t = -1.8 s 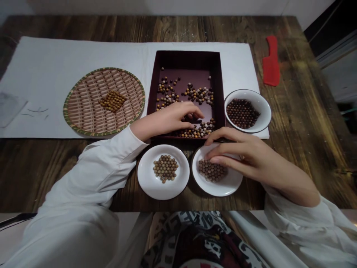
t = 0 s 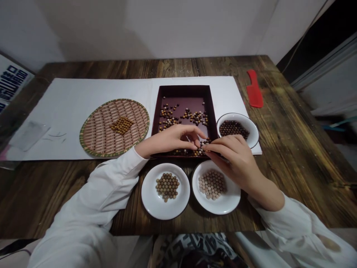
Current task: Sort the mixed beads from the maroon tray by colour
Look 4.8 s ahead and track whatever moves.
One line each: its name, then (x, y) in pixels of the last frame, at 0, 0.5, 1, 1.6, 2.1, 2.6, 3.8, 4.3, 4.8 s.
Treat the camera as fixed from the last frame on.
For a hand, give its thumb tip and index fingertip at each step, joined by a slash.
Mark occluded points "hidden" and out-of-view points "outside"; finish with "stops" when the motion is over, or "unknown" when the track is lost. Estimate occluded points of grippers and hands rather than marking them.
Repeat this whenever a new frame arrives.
dark brown bead: (199, 146) (199, 150) (223, 136) (228, 132) hidden hidden hidden hidden hidden
right hand: (208, 152)/(204, 148) (201, 154)/(199, 151) (224, 137)/(222, 137) (231, 130)/(228, 132) (230, 132)/(228, 136) (233, 136)/(231, 137) (234, 132)/(229, 135) (235, 136)/(231, 139) (230, 135)/(226, 139)

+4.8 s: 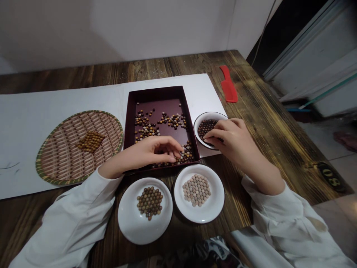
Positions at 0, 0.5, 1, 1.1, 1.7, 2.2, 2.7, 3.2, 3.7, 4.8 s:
left hand: (177, 159)/(182, 153) (178, 159)/(182, 153) (177, 159)/(182, 154) (177, 159)/(182, 154) (177, 158)/(182, 153) (176, 159)/(182, 154) (177, 160)/(182, 154) (178, 160)/(183, 154) (178, 159)/(181, 154) (184, 159)/(183, 128)
right hand: (208, 136)/(205, 139) (212, 134)/(209, 136) (210, 136)/(208, 138) (208, 136)/(206, 138) (208, 135)/(205, 136) (207, 136)/(205, 137) (206, 134)/(206, 137) (206, 133)/(202, 140) (207, 132)/(203, 139) (191, 158)/(187, 155)

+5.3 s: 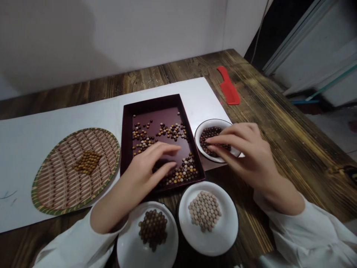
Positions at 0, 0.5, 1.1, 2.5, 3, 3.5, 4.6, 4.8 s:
dark brown bead: hidden hidden hidden hidden hidden hidden (182, 194) (188, 189)
left hand: (176, 164)/(180, 152) (174, 161)/(178, 156) (174, 161)/(180, 157) (178, 171)/(187, 163) (175, 167)/(179, 166) (176, 166)/(177, 168) (183, 195)/(190, 196) (182, 186)/(189, 178)
right hand: (212, 147)/(207, 144) (212, 153)/(212, 153) (207, 144)/(202, 142) (219, 137)/(212, 144) (214, 142)/(211, 149) (207, 153)/(203, 154) (196, 199)/(185, 195) (196, 186)/(189, 185)

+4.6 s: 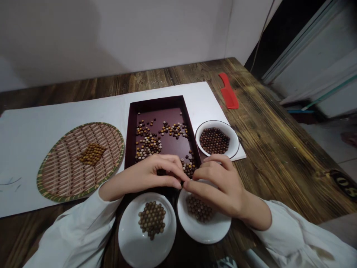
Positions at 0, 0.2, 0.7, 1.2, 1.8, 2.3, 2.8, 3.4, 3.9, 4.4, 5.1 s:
dark brown bead: (183, 184) (189, 179) (204, 140) hidden hidden hidden hidden hidden hidden hidden hidden
olive brown bead: hidden hidden hidden hidden hidden hidden hidden hidden hidden (183, 167) (160, 230)
left hand: (183, 185)/(190, 186) (183, 177)/(189, 172) (181, 168)/(185, 167) (181, 169)/(185, 168) (181, 169)/(185, 169) (182, 169)/(185, 169) (182, 169)/(185, 168) (180, 167)/(185, 165) (180, 167)/(185, 166) (182, 168)/(185, 166) (157, 223)/(158, 231)
right hand: (195, 187)/(185, 184) (196, 177)/(190, 175) (208, 138)/(208, 138) (207, 139)/(203, 135) (208, 143)/(207, 141) (205, 139)/(202, 138) (207, 140)/(204, 140) (206, 142)/(203, 142) (213, 137)/(208, 137) (211, 140)/(208, 139) (208, 143)/(206, 140)

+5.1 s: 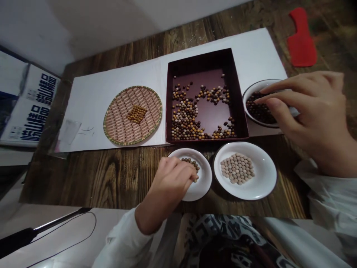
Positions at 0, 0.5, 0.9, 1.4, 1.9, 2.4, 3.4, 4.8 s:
left hand: (193, 173)/(194, 178) (196, 176)/(195, 181) (184, 155)/(187, 155) (189, 126)/(194, 117) (194, 128)/(198, 122) (194, 126)/(196, 128) (207, 122)/(207, 122) (192, 186)/(192, 192)
right hand: (263, 102)/(258, 101) (266, 104)/(258, 106) (263, 105)/(257, 106) (261, 108)/(255, 109) (255, 110)/(251, 112) (254, 111)/(250, 113) (253, 115)/(251, 113) (249, 125)/(246, 122)

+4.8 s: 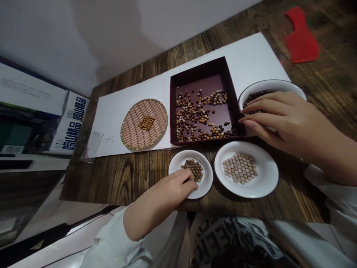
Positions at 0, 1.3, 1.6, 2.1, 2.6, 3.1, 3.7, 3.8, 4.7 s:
left hand: (195, 185)/(195, 191) (194, 175)/(186, 170) (190, 178)/(184, 174) (201, 184)/(200, 186) (201, 188)/(200, 187) (204, 175)/(202, 179) (207, 174)/(206, 177) (207, 174)/(206, 177) (202, 172)/(196, 166)

